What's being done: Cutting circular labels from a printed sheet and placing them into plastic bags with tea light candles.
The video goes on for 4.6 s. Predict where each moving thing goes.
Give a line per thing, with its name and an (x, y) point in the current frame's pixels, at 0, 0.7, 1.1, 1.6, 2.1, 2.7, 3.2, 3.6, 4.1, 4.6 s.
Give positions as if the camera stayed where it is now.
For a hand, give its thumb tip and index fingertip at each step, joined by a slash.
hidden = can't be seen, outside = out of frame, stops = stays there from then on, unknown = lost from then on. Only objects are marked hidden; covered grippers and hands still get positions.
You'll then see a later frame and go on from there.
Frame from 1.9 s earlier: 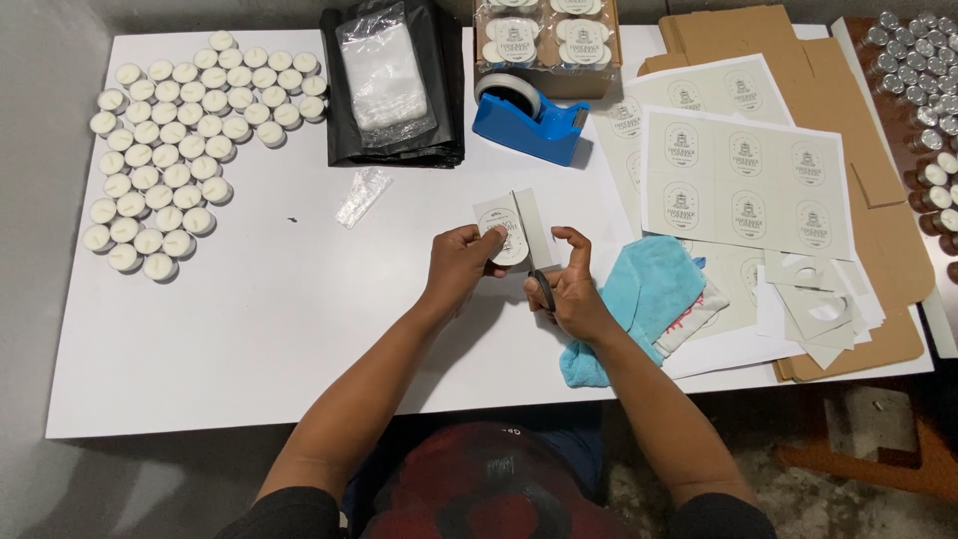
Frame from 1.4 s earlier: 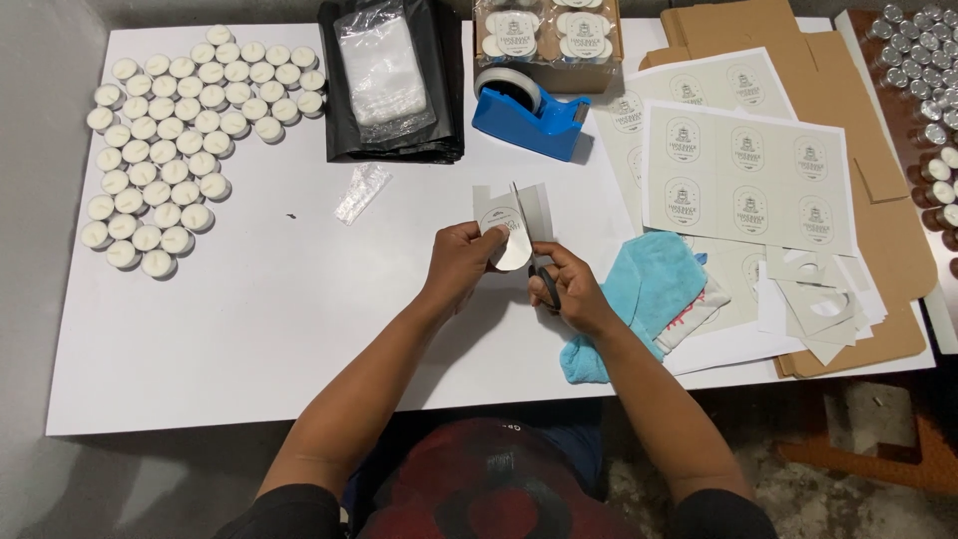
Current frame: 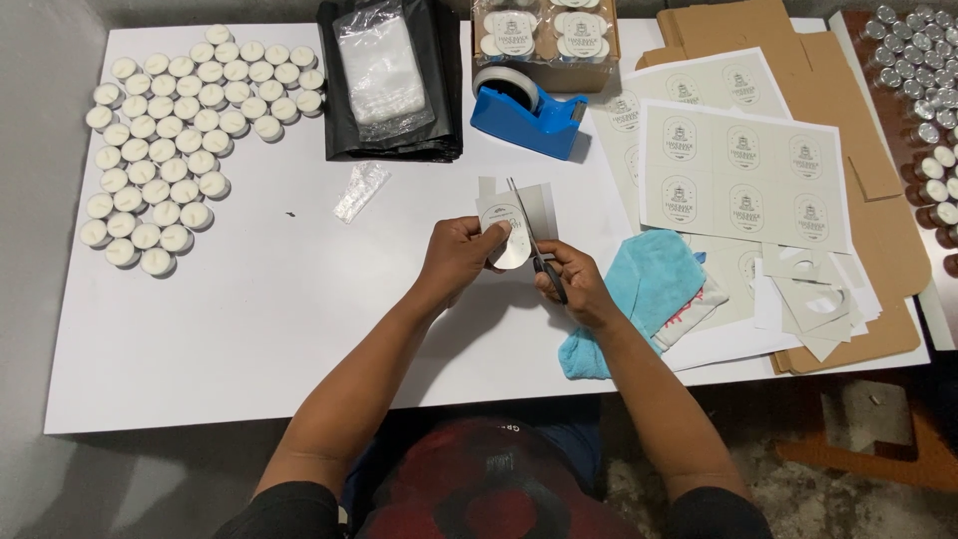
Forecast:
oval printed label: (506, 237) (501, 239) (497, 241) (490, 243) (486, 241) (481, 240) (489, 246) stops
left hand: (509, 228)/(508, 237) (501, 231)/(502, 238) (496, 234)/(495, 240) (492, 236)/(491, 240) (489, 235)/(487, 240) (484, 234)/(483, 237) (494, 242)/(493, 245) (495, 239)/(494, 242) (498, 230)/(495, 243) (492, 230)/(488, 243)

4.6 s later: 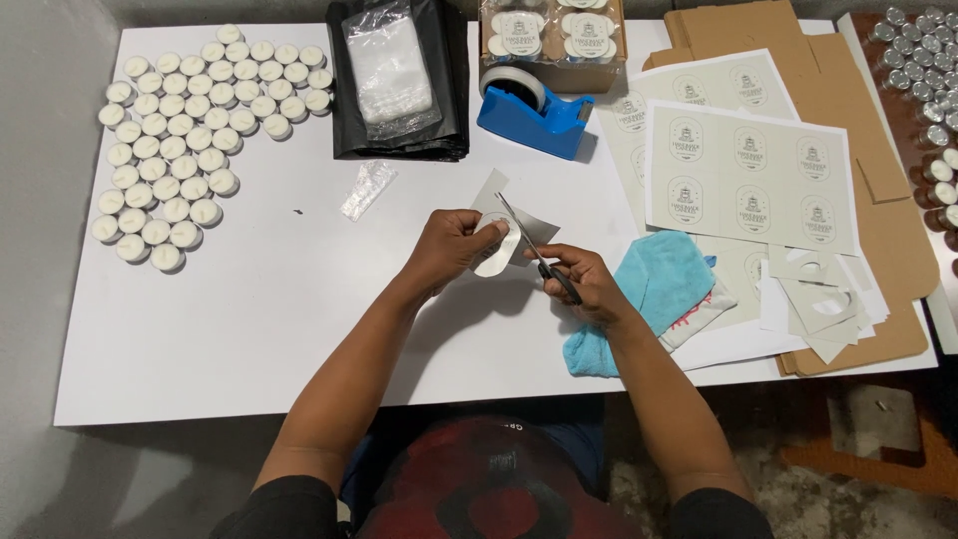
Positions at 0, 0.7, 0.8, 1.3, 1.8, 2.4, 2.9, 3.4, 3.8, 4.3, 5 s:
oval printed label: (495, 246) (488, 246) (487, 246) (483, 249) (484, 249) (481, 250) (495, 225) (495, 227) (497, 228) (492, 229) (486, 231)
square paper label border: (521, 222) (511, 219) (511, 219) (503, 215) (502, 213) (499, 210) (496, 196) (495, 191) (501, 191) stops

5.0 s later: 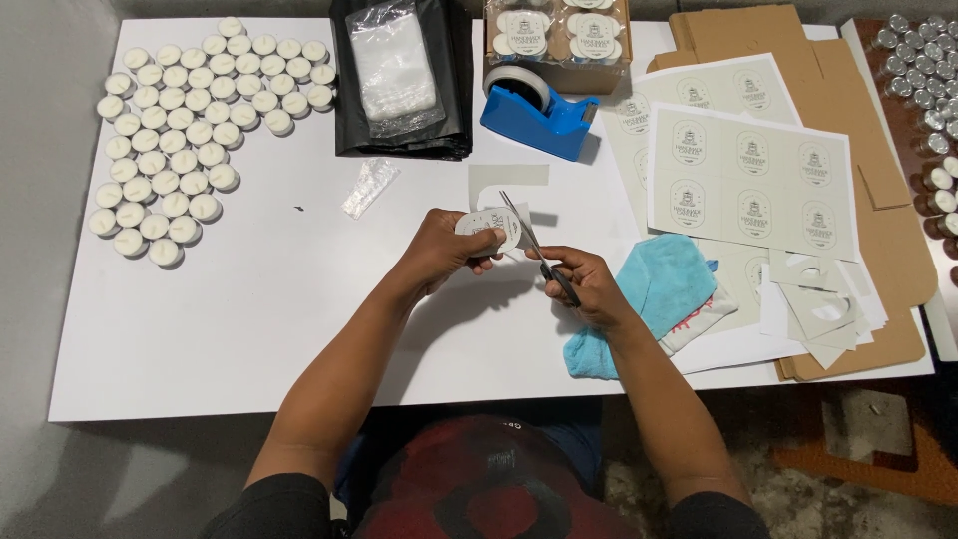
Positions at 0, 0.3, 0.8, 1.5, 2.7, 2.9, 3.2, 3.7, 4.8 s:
oval printed label: (488, 231) (489, 230) (497, 236) (488, 241) (477, 246) (477, 246) (474, 246) (470, 250) (342, 250)
black-handled scissors: (540, 255) (540, 254) (544, 255) (540, 261) (532, 267) (532, 268) (530, 270) (530, 267) (634, 200)
square paper label border: (507, 196) (505, 197) (507, 197) (506, 205) (504, 213) (507, 214) (501, 218) (486, 243) (480, 248)
left hand: (503, 239)/(498, 242) (503, 239)/(500, 241) (511, 246)/(507, 248) (500, 253)/(497, 252) (484, 259)/(484, 255) (480, 258)/(481, 255) (477, 260)/(478, 257) (474, 266)/(472, 262) (359, 264)/(348, 256)
right hand: (544, 286)/(535, 255) (543, 287)/(532, 255) (547, 285)/(534, 253) (545, 291)/(531, 260) (542, 299)/(526, 267) (541, 297)/(527, 267) (539, 298)/(526, 269) (530, 295)/(521, 267) (641, 230)/(648, 204)

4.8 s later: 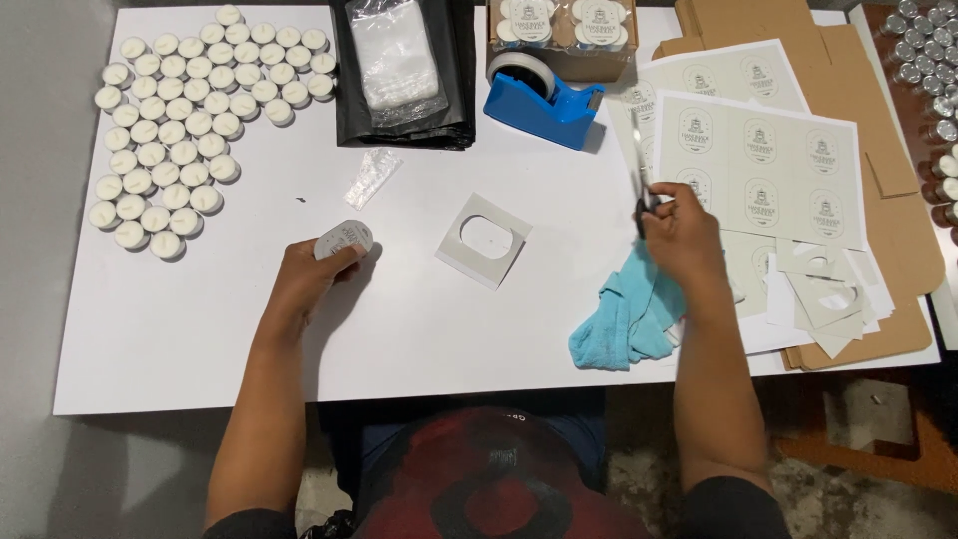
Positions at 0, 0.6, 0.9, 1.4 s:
black-handled scissors: (644, 187) (725, 192) (694, 188) (694, 188)
right hand: (646, 220)/(653, 194) (729, 218)/(738, 205) (676, 198)/(689, 169) (514, 258)/(473, 197)

